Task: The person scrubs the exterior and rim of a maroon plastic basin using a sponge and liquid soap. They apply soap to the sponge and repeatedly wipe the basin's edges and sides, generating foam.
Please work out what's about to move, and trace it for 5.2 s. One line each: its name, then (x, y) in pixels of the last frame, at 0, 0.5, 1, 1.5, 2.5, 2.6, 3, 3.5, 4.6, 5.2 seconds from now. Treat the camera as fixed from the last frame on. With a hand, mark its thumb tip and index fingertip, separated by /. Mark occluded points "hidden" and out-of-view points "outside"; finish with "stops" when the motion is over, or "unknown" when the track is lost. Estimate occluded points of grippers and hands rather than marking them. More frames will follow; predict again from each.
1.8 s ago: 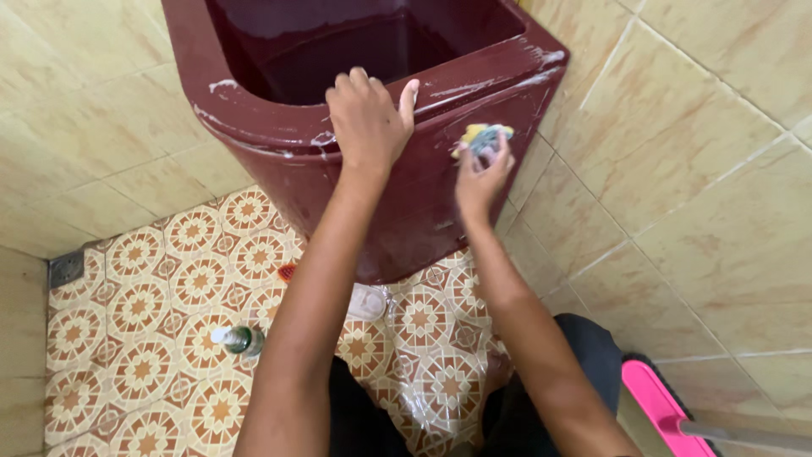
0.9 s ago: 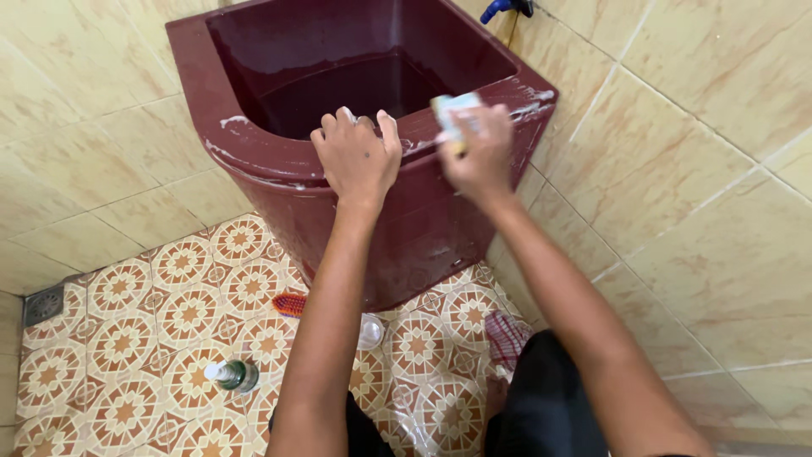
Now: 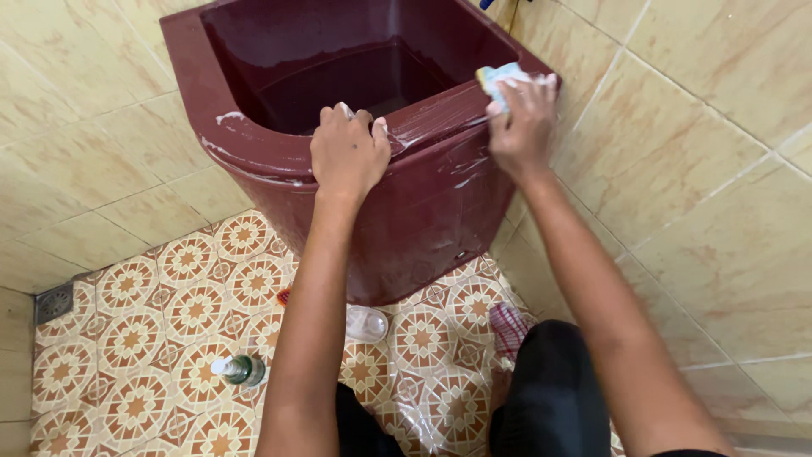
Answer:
yellow and blue-green sponge: (504, 85) (497, 76) (431, 118) (502, 69) (486, 82) (464, 91) (444, 104) (510, 84) (472, 170) (456, 178)
right hand: (491, 99)/(497, 82) (485, 77)/(483, 62) (420, 124)/(422, 110) (488, 75)/(490, 72) (473, 83)/(472, 86) (448, 96)/(448, 91) (437, 111)/(436, 93) (496, 92)/(503, 73) (484, 174)/(501, 161) (433, 200)/(460, 176)

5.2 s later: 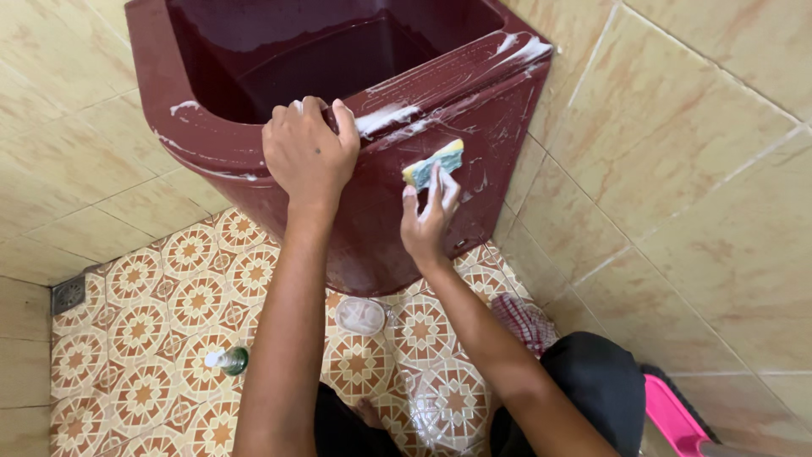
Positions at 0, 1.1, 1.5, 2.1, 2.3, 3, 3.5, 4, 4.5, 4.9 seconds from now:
yellow and blue-green sponge: (434, 165) (431, 171) (448, 177) (440, 164) (474, 154) (454, 197) (460, 169) (472, 170) (453, 157) (518, 123)
right hand: (410, 191)/(439, 163) (400, 191)/(436, 165) (420, 190)/(453, 171) (413, 180)/(446, 159) (452, 159)/(478, 144) (445, 194)/(461, 193) (418, 194)/(454, 172) (485, 168)/(482, 161) (431, 174)/(454, 156) (515, 121)/(532, 103)

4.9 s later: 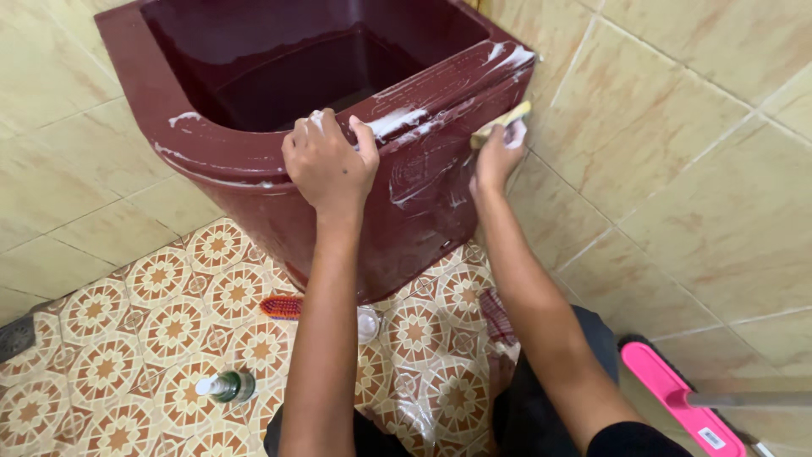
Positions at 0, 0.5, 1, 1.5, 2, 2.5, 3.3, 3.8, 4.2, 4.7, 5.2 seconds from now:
yellow and blue-green sponge: (501, 124) (423, 86) (476, 51) (395, 95) (472, 56) (381, 120) (416, 108) (429, 97) (435, 89) (432, 94) (456, 83)
left hand: (349, 117)/(332, 116) (350, 120)/(330, 116) (358, 114)/(327, 137) (349, 113)/(326, 129) (356, 110)/(330, 124) (341, 117)/(331, 130) (349, 136)/(324, 124) (377, 207)/(349, 158) (492, 351)/(498, 306) (529, 248)/(523, 227) (341, 115)/(313, 96)
right hand: (499, 122)/(512, 106) (417, 101)/(423, 78) (447, 71)/(458, 46) (385, 116)/(396, 89) (438, 81)/(458, 55) (395, 153)/(381, 114) (387, 139)/(411, 105) (409, 123)/(427, 91) (416, 120)/(437, 83) (417, 123)/(434, 88) (434, 100)/(449, 73)

